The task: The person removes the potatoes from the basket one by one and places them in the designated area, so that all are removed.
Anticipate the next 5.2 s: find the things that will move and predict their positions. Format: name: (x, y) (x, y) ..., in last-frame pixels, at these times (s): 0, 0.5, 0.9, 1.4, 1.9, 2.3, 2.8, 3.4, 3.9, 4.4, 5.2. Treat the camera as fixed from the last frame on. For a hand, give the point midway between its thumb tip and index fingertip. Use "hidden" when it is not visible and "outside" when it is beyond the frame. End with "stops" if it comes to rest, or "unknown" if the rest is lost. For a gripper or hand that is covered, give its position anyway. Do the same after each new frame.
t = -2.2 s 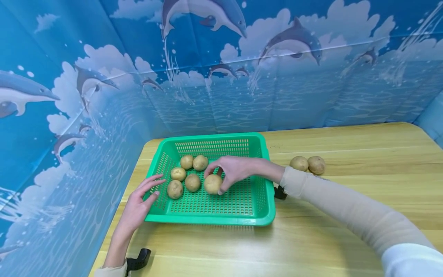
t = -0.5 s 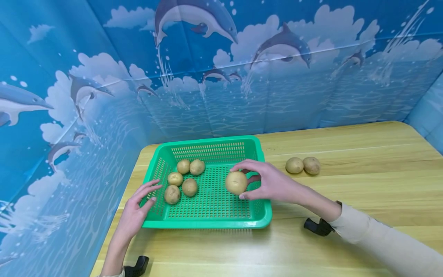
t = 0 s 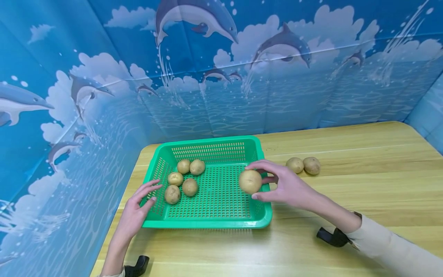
large oval potato: (251, 182) (268, 177) (283, 173) (301, 171) (317, 169) (332, 169) (336, 165) (333, 164) (332, 163) stops
right hand: (256, 183) (274, 179) (289, 176) (306, 172) (322, 170) (337, 169) (341, 167) (336, 164) (334, 163) (336, 162) (331, 161)

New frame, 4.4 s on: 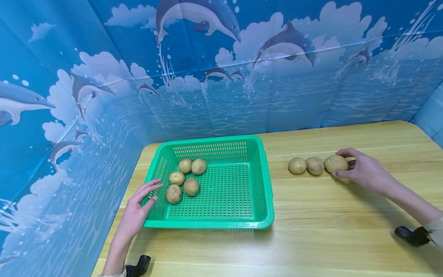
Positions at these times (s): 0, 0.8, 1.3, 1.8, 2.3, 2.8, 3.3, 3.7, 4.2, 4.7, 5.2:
right hand: (340, 163) (335, 162) (301, 167) (279, 166) (248, 167) (223, 161) (204, 157) (197, 160) (200, 165) (203, 170) (202, 174)

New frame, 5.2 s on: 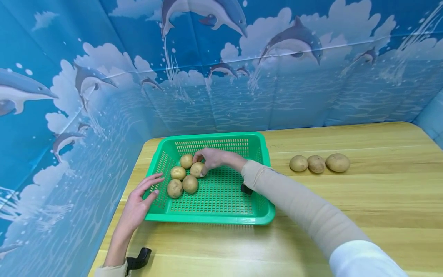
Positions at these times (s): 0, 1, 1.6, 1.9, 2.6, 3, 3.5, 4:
oblong potato: (198, 169) (194, 162) (190, 156) (191, 153) (195, 147) (201, 148) (221, 156) (246, 158)
right hand: (203, 170) (200, 164) (195, 156) (197, 153) (199, 149) (206, 151) (226, 158) (252, 161)

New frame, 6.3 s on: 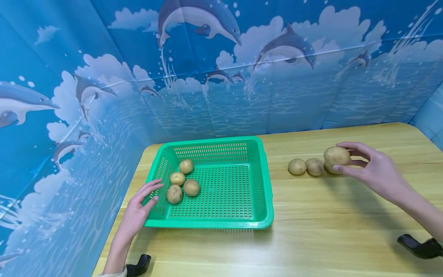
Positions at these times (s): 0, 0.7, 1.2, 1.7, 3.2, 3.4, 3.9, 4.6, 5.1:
oblong potato: (337, 156) (356, 154) (360, 157) (357, 162) stops
right hand: (343, 157) (360, 154) (365, 155) (363, 160) (346, 160) (329, 160) (296, 158) (252, 166) (225, 161)

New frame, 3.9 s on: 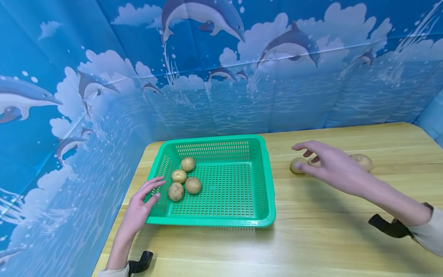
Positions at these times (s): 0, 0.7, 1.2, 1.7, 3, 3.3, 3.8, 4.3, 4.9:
small round potato: (188, 164) (188, 164) (188, 164) (188, 164) (187, 164) (187, 164) (187, 164) (186, 164) (180, 159)
right hand: (299, 157) (255, 164) (227, 159) (206, 153) (192, 163) (191, 165) (191, 167) (190, 166) (184, 161)

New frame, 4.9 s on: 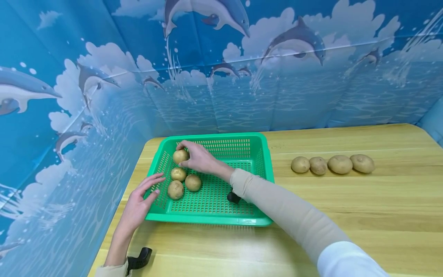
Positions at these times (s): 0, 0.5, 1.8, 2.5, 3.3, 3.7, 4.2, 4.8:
small round potato: (181, 156) (177, 149) (182, 136) (203, 141) (245, 151) (262, 160) (282, 167) (299, 176)
right hand: (184, 158) (180, 150) (185, 138) (206, 144) (248, 154) (265, 163) (286, 170) (300, 178)

